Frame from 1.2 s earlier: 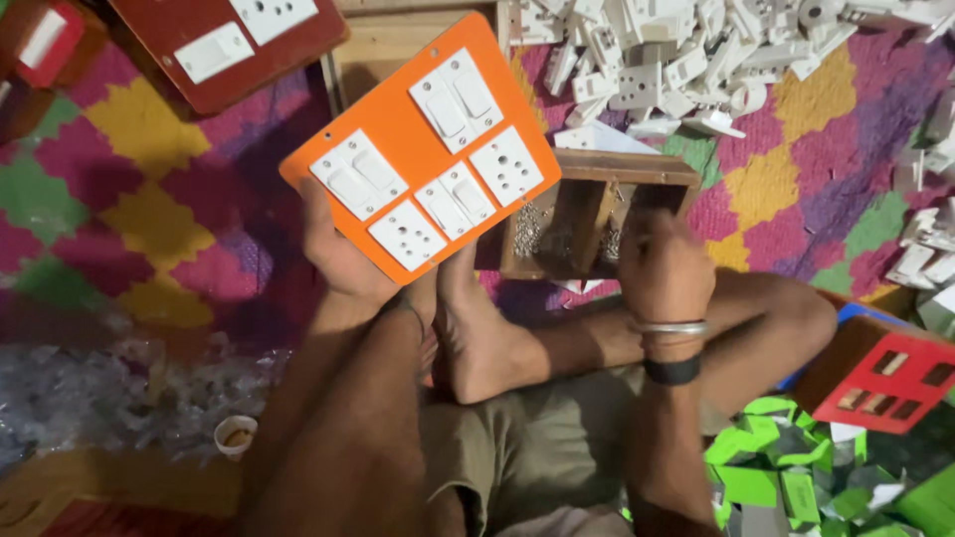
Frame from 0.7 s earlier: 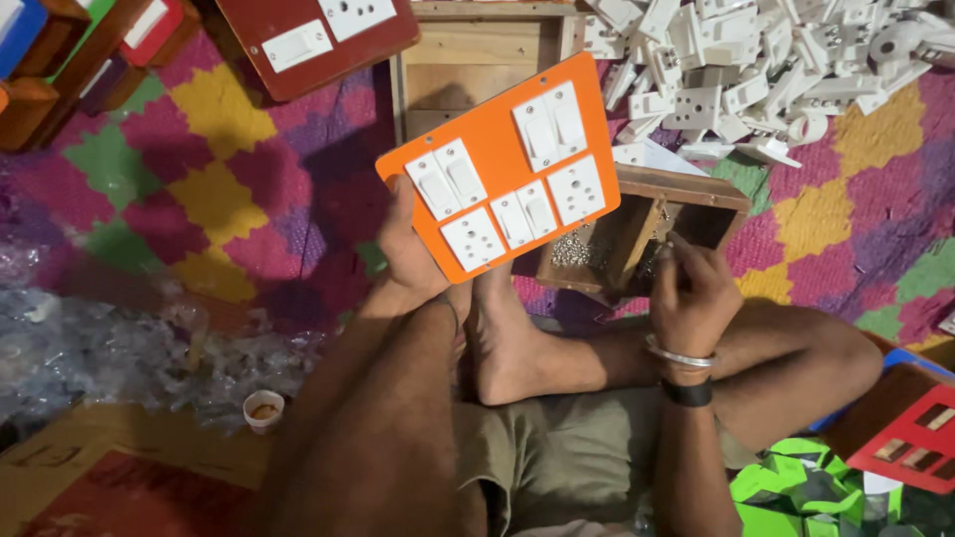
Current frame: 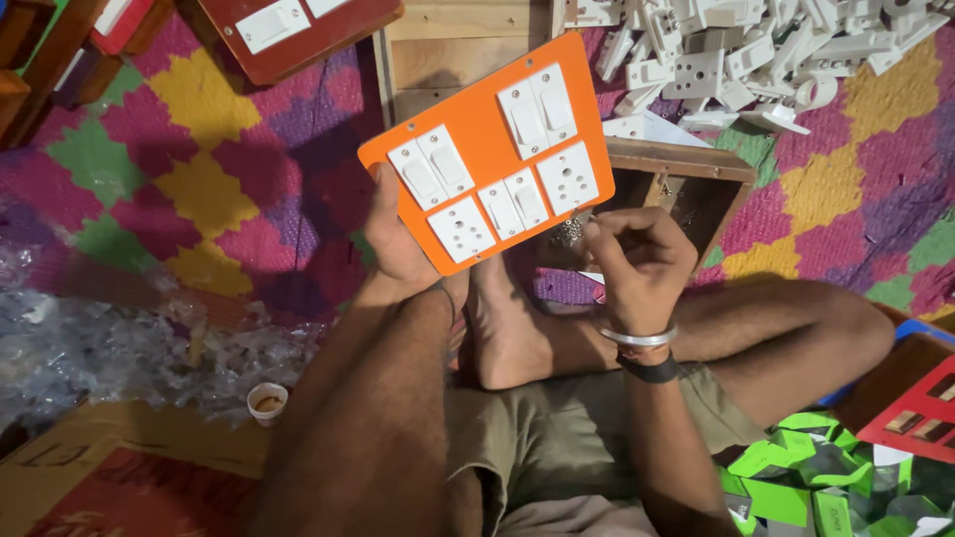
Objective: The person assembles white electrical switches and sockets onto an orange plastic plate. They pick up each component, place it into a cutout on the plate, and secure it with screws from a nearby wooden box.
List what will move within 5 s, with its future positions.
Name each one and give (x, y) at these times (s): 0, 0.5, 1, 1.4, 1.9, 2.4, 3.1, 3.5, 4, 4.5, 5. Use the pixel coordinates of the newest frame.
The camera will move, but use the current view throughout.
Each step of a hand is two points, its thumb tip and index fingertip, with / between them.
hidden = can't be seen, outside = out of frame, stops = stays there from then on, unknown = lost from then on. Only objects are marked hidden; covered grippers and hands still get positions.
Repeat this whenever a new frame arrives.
orange switch plate with white switches and sockets: (492, 155) (492, 157) (494, 159) (492, 156) (489, 152) (489, 160) (508, 171) (512, 174) (500, 169) (539, 114) (573, 166)
small metal screw: (591, 218) (568, 222) (565, 210) (573, 203) hidden hidden hidden hidden hidden hidden hidden
left hand: (375, 168)/(449, 126) (378, 172)/(446, 130) (378, 177)/(448, 137) (372, 177)/(440, 132) (363, 163)/(456, 115) (372, 160)/(449, 118) (399, 169)/(467, 137) (403, 170)/(472, 140) (374, 158)/(449, 121) (536, 268)/(533, 150) (518, 273)/(586, 177)
right hand: (594, 227)/(604, 216) (588, 219)/(589, 206) (582, 215)/(581, 203) (582, 212)/(581, 206) (615, 211)/(640, 201) (658, 218)/(656, 204) (605, 206)/(608, 196) (595, 195)/(599, 185) (600, 184)/(612, 164) (675, 181)/(676, 138) (641, 148)/(624, 154)

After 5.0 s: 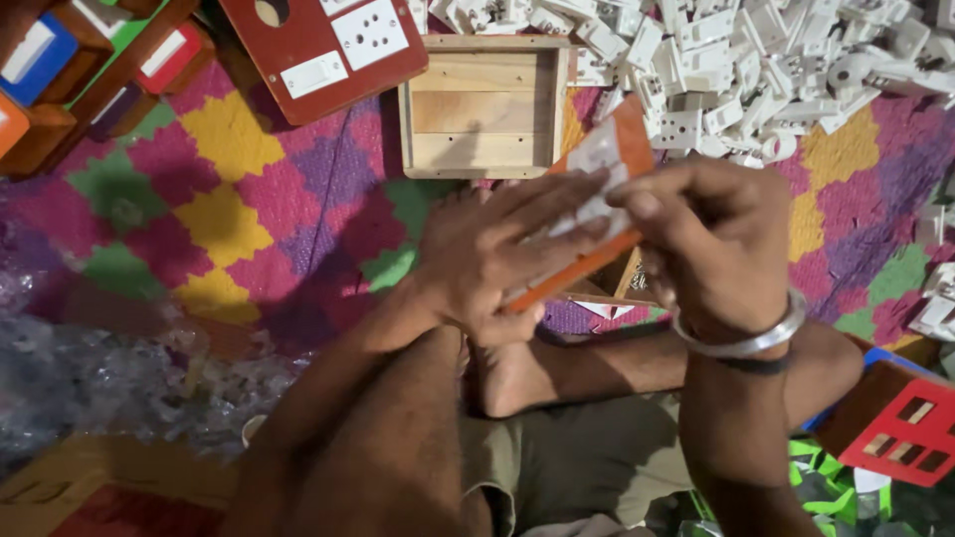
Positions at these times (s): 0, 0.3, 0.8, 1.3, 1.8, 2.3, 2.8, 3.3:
orange switch plate with white switches and sockets: (585, 206) (523, 230) (423, 189) (491, 203) (501, 223) stops
small metal nut: hidden hidden hidden hidden (551, 193) (540, 192) (536, 191) (530, 189)
left hand: (531, 301)/(599, 215) (450, 261)/(515, 193) (382, 248)/(444, 197) (412, 234)/(473, 198) (436, 250)/(491, 201) (445, 255)/(500, 176) (429, 250)/(481, 206) (429, 249)/(484, 207)
right hand: (645, 192)/(628, 196) (595, 96)/(574, 113) (563, 272)/(583, 268) (573, 265)/(581, 258) (568, 199)/(570, 192) (555, 200)/(555, 196) (543, 207)/(548, 202) (525, 229)/(546, 225)

